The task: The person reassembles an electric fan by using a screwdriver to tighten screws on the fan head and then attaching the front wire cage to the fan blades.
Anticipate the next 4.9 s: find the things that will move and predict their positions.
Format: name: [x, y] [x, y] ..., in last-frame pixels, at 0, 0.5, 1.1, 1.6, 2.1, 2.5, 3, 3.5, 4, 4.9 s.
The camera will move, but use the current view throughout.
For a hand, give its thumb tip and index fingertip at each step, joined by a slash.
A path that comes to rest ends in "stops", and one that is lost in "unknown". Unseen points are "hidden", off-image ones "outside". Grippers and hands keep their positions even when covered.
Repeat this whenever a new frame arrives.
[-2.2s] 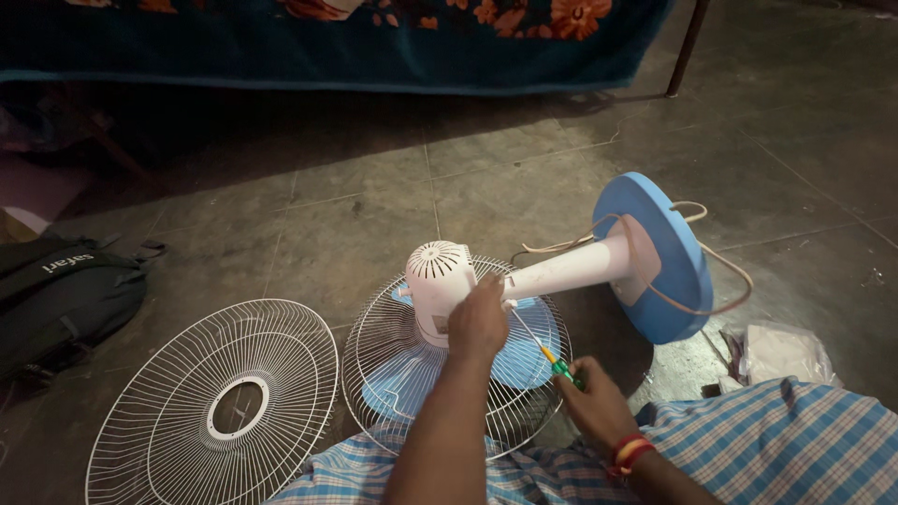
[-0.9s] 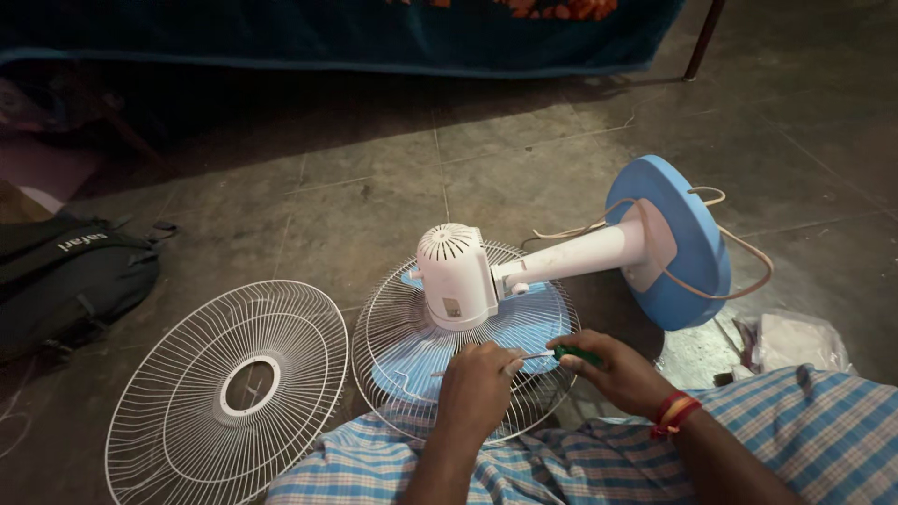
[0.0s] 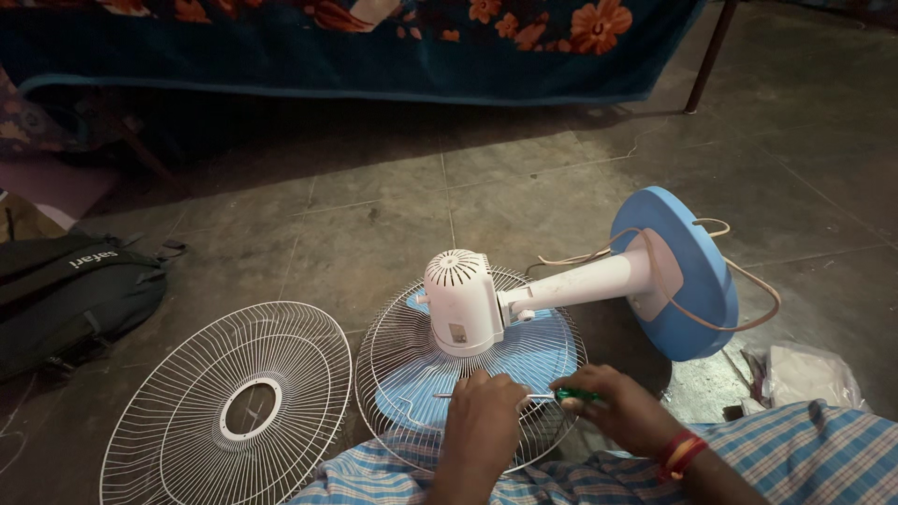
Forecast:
green-handled screwdriver: [542, 397] [554, 420] [554, 402] [557, 413] [561, 412] [575, 365] [563, 367] [562, 361] [556, 363] [565, 366]
left hand: [527, 399]/[530, 394] [546, 422]/[545, 421] [521, 408]/[517, 411] [534, 421]/[532, 421] [539, 412]/[536, 412] [534, 334]/[526, 297] [520, 313]/[517, 300] [514, 312]/[512, 301] [515, 301]/[513, 300] [520, 301]/[518, 301]
right hand: [565, 404]/[551, 386] [566, 405]/[583, 436] [588, 416]/[579, 404] [579, 420]/[588, 425] [576, 412]/[581, 438] [586, 376]/[582, 386] [569, 378]/[564, 381] [573, 376]/[572, 377] [566, 377]/[560, 383] [568, 385]/[579, 376]

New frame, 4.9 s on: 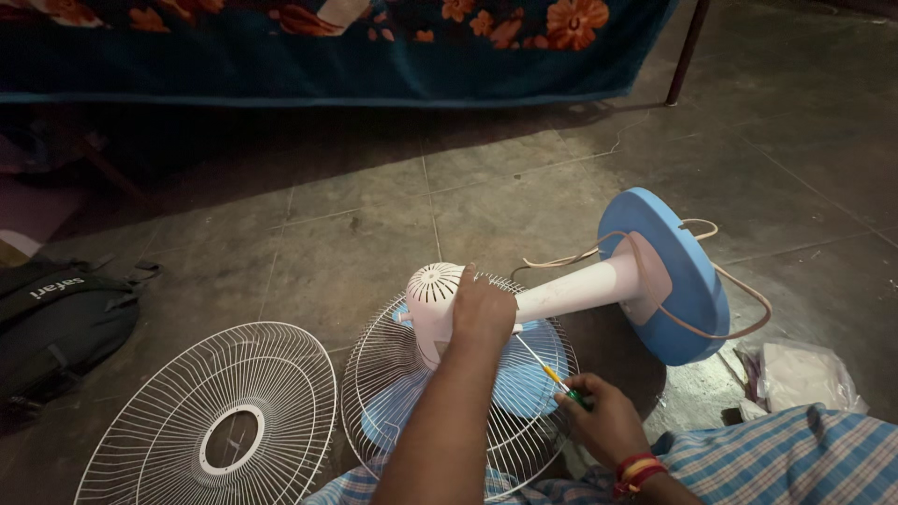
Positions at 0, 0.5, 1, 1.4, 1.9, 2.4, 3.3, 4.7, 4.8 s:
left hand: [505, 312]/[503, 313] [513, 317]/[503, 312] [512, 309]/[508, 313] [511, 322]/[508, 319] [545, 368]/[538, 379] [539, 361]/[548, 363] [547, 368]/[551, 368] [541, 363]/[543, 372] [531, 358]/[546, 365]
right hand: [558, 397]/[570, 387] [547, 394]/[538, 404] [547, 388]/[544, 423] [549, 386]/[542, 411] [550, 389]/[537, 404] [562, 397]/[542, 426] [553, 409]/[567, 414] [551, 410]/[573, 401] [561, 405]/[570, 406]

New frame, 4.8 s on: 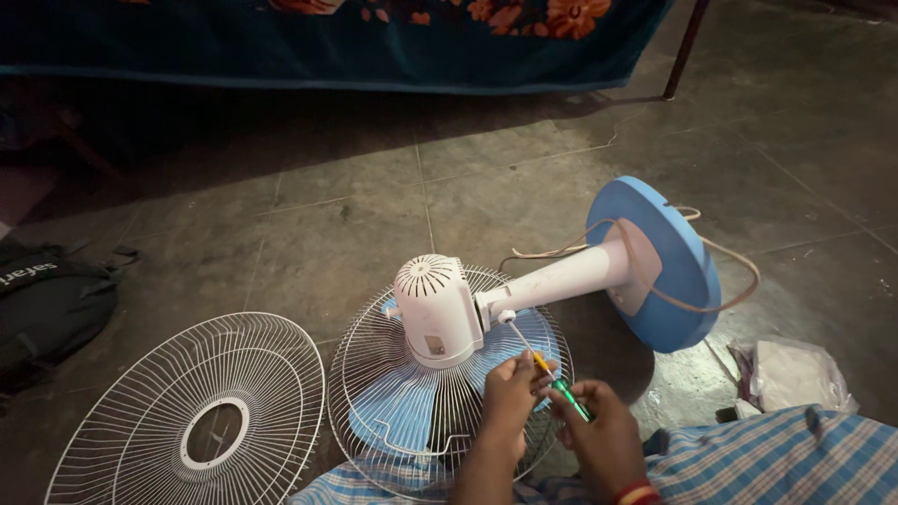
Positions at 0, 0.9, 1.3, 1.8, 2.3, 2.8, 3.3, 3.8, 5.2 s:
left hand: [530, 354]/[545, 361] [531, 357]/[549, 355] [531, 357]/[544, 358] [531, 356]/[546, 355] [533, 342]/[515, 334] [506, 331]/[493, 305] [521, 311]/[496, 296] [522, 317]/[498, 301] [525, 317]/[495, 304]
right hand: [559, 401]/[568, 402] [558, 394]/[553, 405] [542, 400]/[556, 391] [558, 390]/[549, 404] [555, 395]/[565, 388] [549, 391]/[560, 393] [546, 390]/[557, 398] [550, 378]/[531, 400] [553, 385]/[563, 370]

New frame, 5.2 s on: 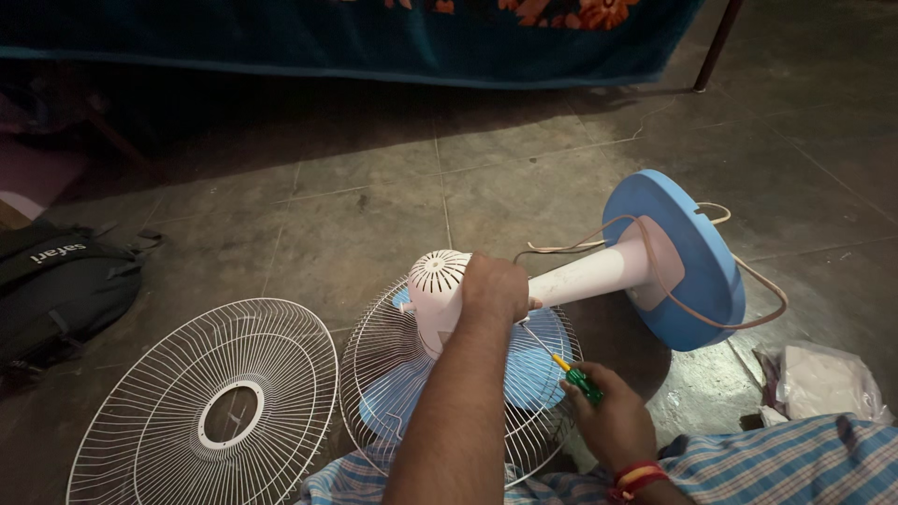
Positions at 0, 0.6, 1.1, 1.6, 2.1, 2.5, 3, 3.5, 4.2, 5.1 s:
green-handled screwdriver: [564, 365] [562, 364] [550, 372] [543, 368] [545, 366] [557, 363] stops
right hand: [567, 383]/[577, 368] [562, 381]/[571, 369] [549, 383]/[557, 371] [555, 371]/[538, 391] [556, 367]/[546, 390] [558, 375]/[568, 363] [554, 364]/[539, 375] [549, 379]/[556, 373] [556, 368]/[540, 381] [548, 375]/[552, 366]

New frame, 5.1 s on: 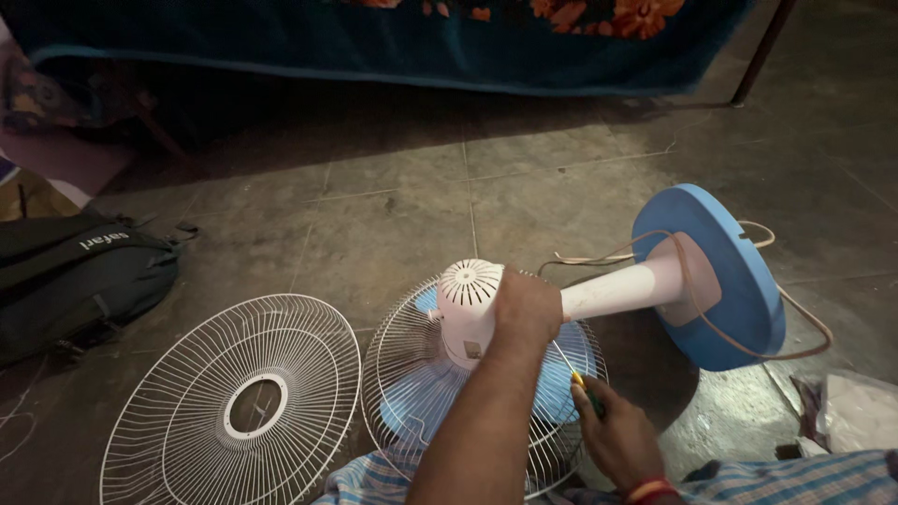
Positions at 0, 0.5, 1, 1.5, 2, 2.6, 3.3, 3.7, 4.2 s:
right hand: [573, 386]/[576, 377] [583, 378]/[559, 387] [582, 385]/[569, 399] [577, 398]/[585, 385] [580, 382]/[567, 389] [583, 381]/[570, 401] [583, 385]/[577, 403] [585, 392]/[593, 378] [576, 381]/[565, 381]

